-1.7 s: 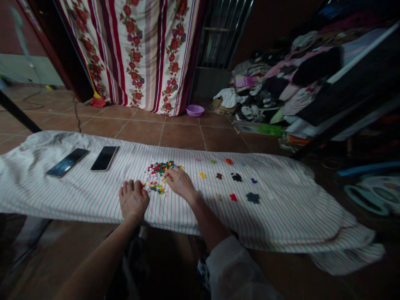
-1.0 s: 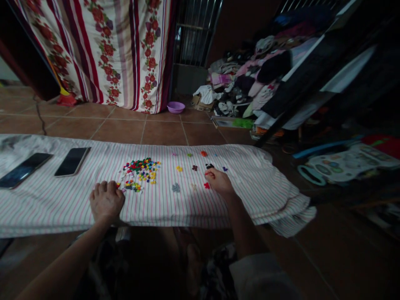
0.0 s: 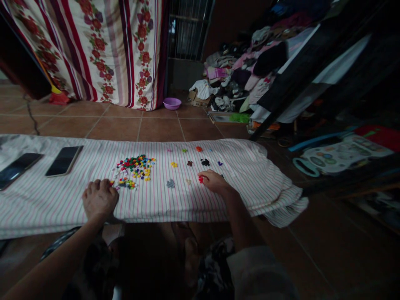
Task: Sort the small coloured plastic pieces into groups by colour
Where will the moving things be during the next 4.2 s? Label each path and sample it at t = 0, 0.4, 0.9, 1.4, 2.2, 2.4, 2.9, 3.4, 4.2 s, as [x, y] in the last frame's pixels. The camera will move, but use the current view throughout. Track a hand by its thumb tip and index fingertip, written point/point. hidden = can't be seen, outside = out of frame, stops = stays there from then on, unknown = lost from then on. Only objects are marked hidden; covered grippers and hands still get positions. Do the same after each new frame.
right hand: [205, 180]/[198, 178] [204, 182]/[199, 180] [204, 183]/[199, 178] [203, 183]/[199, 179] [203, 183]/[200, 177] [201, 176]/[199, 174] [163, 169]/[159, 172] [123, 179]/[116, 180] [121, 176]/[119, 179]

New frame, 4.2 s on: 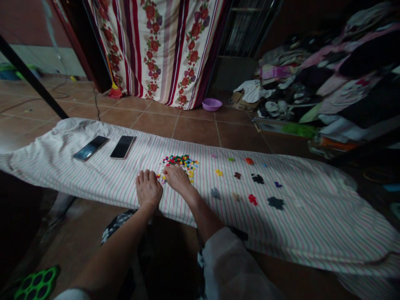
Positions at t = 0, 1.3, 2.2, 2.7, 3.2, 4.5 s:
small beige plastic piece: hidden [207, 174] [259, 205] [261, 201] [230, 196] [232, 193]
right hand: [167, 173]/[163, 175] [211, 177]/[204, 175] [262, 207]/[256, 198] [264, 207]/[258, 196] [233, 202]/[226, 195] [234, 198]/[227, 195]

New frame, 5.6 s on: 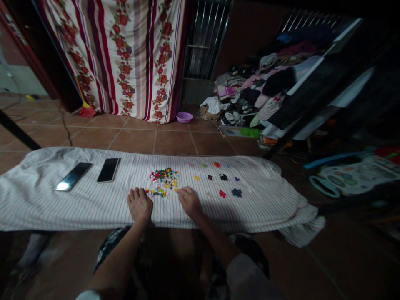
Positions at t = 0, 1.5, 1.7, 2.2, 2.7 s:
right hand: [181, 195]/[175, 193] [161, 186]/[159, 188] [161, 188]/[160, 188] [168, 191]/[165, 189] [188, 196]/[184, 194]

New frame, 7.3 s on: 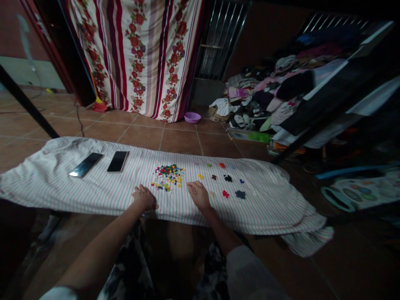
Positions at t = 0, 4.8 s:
right hand: [189, 186]/[186, 185] [181, 191]/[175, 190]

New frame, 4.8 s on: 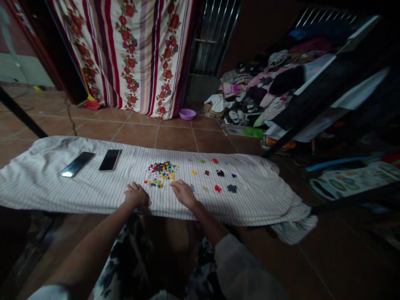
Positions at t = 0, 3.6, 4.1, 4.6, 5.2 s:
small white plastic piece: [171, 184] [247, 186] [247, 187] hidden hidden
left hand: [149, 202]/[138, 186] [147, 200]/[140, 198] unknown
right hand: [174, 187]/[169, 187] [249, 192]/[244, 185] [250, 192]/[245, 185] [244, 183]/[240, 178] [180, 185]/[175, 184]

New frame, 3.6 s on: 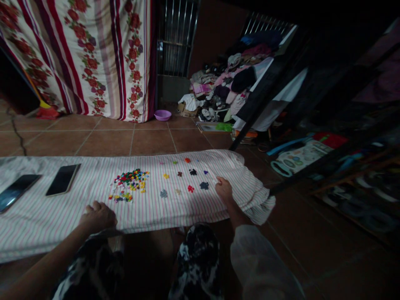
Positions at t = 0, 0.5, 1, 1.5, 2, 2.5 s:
right hand: [219, 184]/[215, 179] [220, 184]/[216, 179] [213, 178]/[209, 173] [149, 192]/[144, 192] [126, 188]/[122, 190] [126, 187]/[124, 188]

